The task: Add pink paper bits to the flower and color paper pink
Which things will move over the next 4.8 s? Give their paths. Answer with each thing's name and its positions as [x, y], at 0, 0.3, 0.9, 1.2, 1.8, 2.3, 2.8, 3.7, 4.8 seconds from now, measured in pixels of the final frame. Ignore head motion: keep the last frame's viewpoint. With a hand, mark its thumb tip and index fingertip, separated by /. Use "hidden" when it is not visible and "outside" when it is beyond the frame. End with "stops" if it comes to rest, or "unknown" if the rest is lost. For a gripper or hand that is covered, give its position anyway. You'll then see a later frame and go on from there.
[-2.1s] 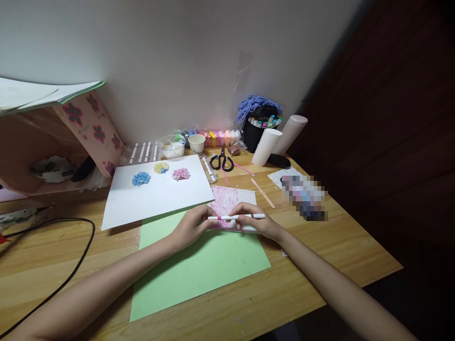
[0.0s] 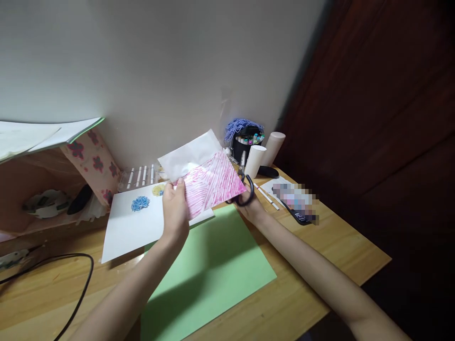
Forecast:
white paper sheet scribbled pink: [203, 174] [229, 189] [214, 203] [220, 215] [225, 212] [214, 185] [212, 177] [231, 201] [213, 187]
black scissors: [243, 182] [268, 194] [254, 199] [255, 202] [258, 200] [258, 200] [250, 206] [272, 192] [238, 228]
left hand: [185, 177]/[186, 182] [220, 194]/[218, 192] [209, 202]/[206, 195] [213, 209]/[213, 204] [221, 204]/[219, 204] [214, 180]/[211, 178] [211, 177]/[211, 167] [230, 193]/[224, 195] [205, 176]/[206, 175]
right hand: [243, 178]/[228, 187] [251, 193]/[254, 192] [247, 199]/[245, 203] [239, 213]/[244, 208] [246, 202]/[246, 205] [258, 190]/[248, 205] [245, 199]/[239, 210] [252, 195]/[259, 195] [241, 212]/[224, 239]

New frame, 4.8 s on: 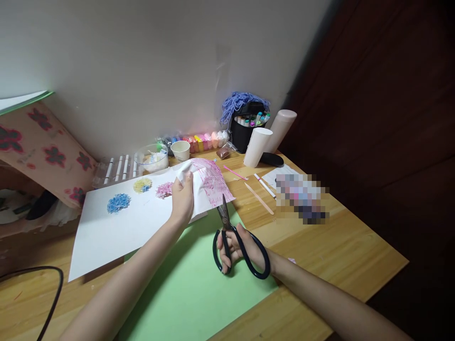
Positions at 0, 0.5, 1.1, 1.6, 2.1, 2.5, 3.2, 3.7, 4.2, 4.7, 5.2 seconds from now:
white paper sheet scribbled pink: [204, 184] [201, 187] [202, 181] [201, 181] [202, 182] [206, 185] [207, 187] [211, 187] [216, 190] [215, 189] [220, 193]
black scissors: [234, 242] [232, 242] [235, 234] [237, 233] [236, 234] [238, 230] [239, 228] [239, 227] [240, 227] [240, 225] [243, 223]
left hand: [193, 171]/[195, 168] [193, 172]/[196, 167] [189, 167]/[193, 167] [188, 167]/[192, 169] [190, 168]/[194, 169] [193, 171]/[198, 173] [197, 172]/[201, 176] [198, 176]/[203, 176] [201, 181]/[206, 179] [198, 182]/[204, 179] [204, 184]/[208, 182]
right hand: [238, 219]/[218, 249] [236, 221]/[220, 253] [244, 215]/[225, 242] [243, 219]/[226, 240] [246, 218]/[225, 240] [248, 215]/[229, 236] [253, 211]/[229, 234] [251, 211]/[227, 234] [252, 216]/[229, 232] [245, 218]/[231, 232] [256, 209]/[231, 230]

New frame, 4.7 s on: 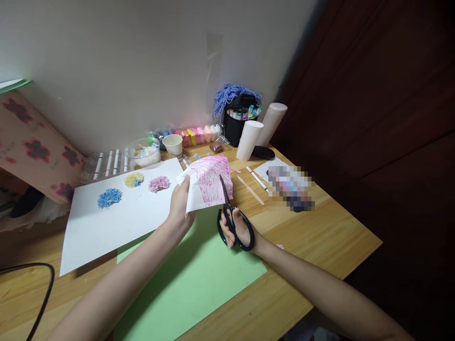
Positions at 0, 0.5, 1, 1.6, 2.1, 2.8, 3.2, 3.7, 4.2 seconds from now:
white paper sheet scribbled pink: [207, 182] [211, 186] [209, 186] [213, 190] [214, 190] [213, 193] [215, 195] [214, 196] [208, 149]
black scissors: [231, 215] [234, 213] [233, 219] [239, 210] [239, 210] [244, 204] [247, 202] [248, 201] [270, 181]
left hand: [190, 175]/[196, 172] [196, 177]/[200, 175] [196, 175]/[200, 174] [201, 175]/[204, 175] [201, 175]/[205, 176] [205, 176]/[209, 179] [210, 177]/[212, 181] [211, 178]/[213, 182] [198, 141]/[192, 131]
right hand: [236, 208]/[222, 222] [246, 199]/[223, 221] [241, 207]/[220, 225] [250, 198]/[229, 227] [252, 198]/[227, 225] [255, 193]/[232, 217] [259, 191]/[236, 214] [259, 186]/[238, 207] [290, 167]/[261, 186]

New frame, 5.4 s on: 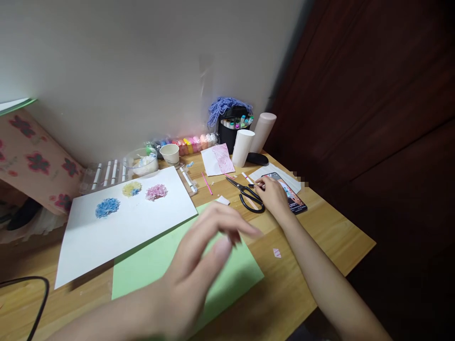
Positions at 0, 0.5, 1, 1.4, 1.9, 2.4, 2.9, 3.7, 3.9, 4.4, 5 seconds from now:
white marker with pink tip: [251, 182] [251, 182] [247, 189] [232, 174] [197, 224] [203, 225] [210, 226] [189, 228] [189, 226] [199, 217] [197, 217]
narrow paper strip: [222, 202] [222, 202] [222, 202] [222, 202] [222, 202] [222, 202] [222, 202] [186, 225] stops
white marker cap: [245, 175] [245, 175] [243, 176] [230, 158] [203, 209] [188, 237] [164, 282] hidden hidden hidden hidden
right hand: [256, 186]/[255, 184] [254, 190]/[255, 188] [247, 185]/[251, 186] [240, 168]/[239, 163] [220, 217]/[217, 208] [212, 248]/[210, 255] [251, 223]/[242, 225] [216, 225]/[215, 222] [216, 227]/[214, 224] [223, 215]/[223, 211] [226, 212]/[221, 210]

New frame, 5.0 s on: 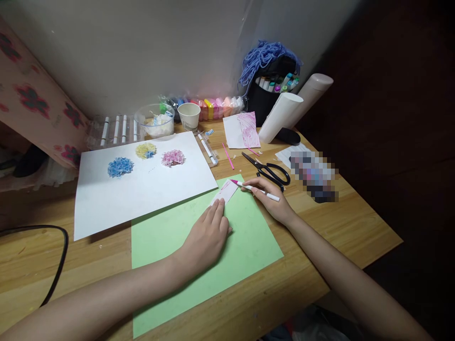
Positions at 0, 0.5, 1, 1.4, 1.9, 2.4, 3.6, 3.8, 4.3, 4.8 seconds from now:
white marker with pink tip: [256, 190] [255, 192] [255, 196] [252, 206] [259, 197] [262, 194] [242, 211] [244, 204] [244, 204] [235, 215]
left hand: [231, 227]/[224, 225] [231, 227]/[224, 225] [231, 227]/[226, 225] [231, 227]/[226, 220] [230, 226]/[222, 224] [229, 225]/[221, 227] [231, 235]/[226, 232] [232, 236]/[226, 232] [230, 240]/[222, 235] [211, 256]/[207, 247]
right hand: [252, 188]/[245, 185] [251, 191]/[243, 187] [250, 194]/[242, 192] [250, 207]/[242, 202] [256, 198]/[250, 191] [258, 196]/[251, 190] [240, 213]/[231, 210] [244, 204]/[236, 202] [245, 204]/[238, 201] [236, 215]/[228, 214]

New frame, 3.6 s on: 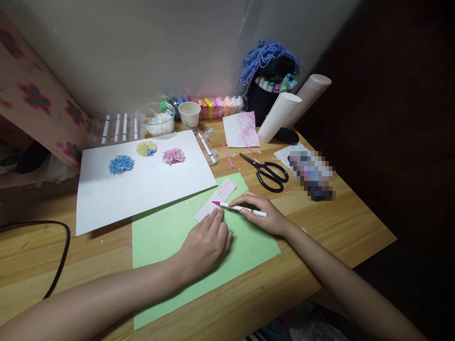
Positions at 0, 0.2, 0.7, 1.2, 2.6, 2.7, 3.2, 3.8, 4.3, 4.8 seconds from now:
white marker with pink tip: [240, 208] [243, 202] [242, 201] [233, 212] [232, 217] [233, 210] [236, 217] [243, 203] [242, 211] [249, 202]
left hand: [230, 231]/[224, 228] [230, 232]/[225, 228] [229, 236]/[221, 231] [210, 251]/[206, 243] stops
right hand: [239, 210]/[230, 208] [242, 202]/[235, 199] [244, 201]/[236, 199] [234, 212]/[227, 211] [232, 214]/[227, 214] [234, 209]/[229, 209] [238, 215]/[232, 215] [244, 201]/[240, 202] [243, 206]/[241, 210] [249, 196]/[247, 201]

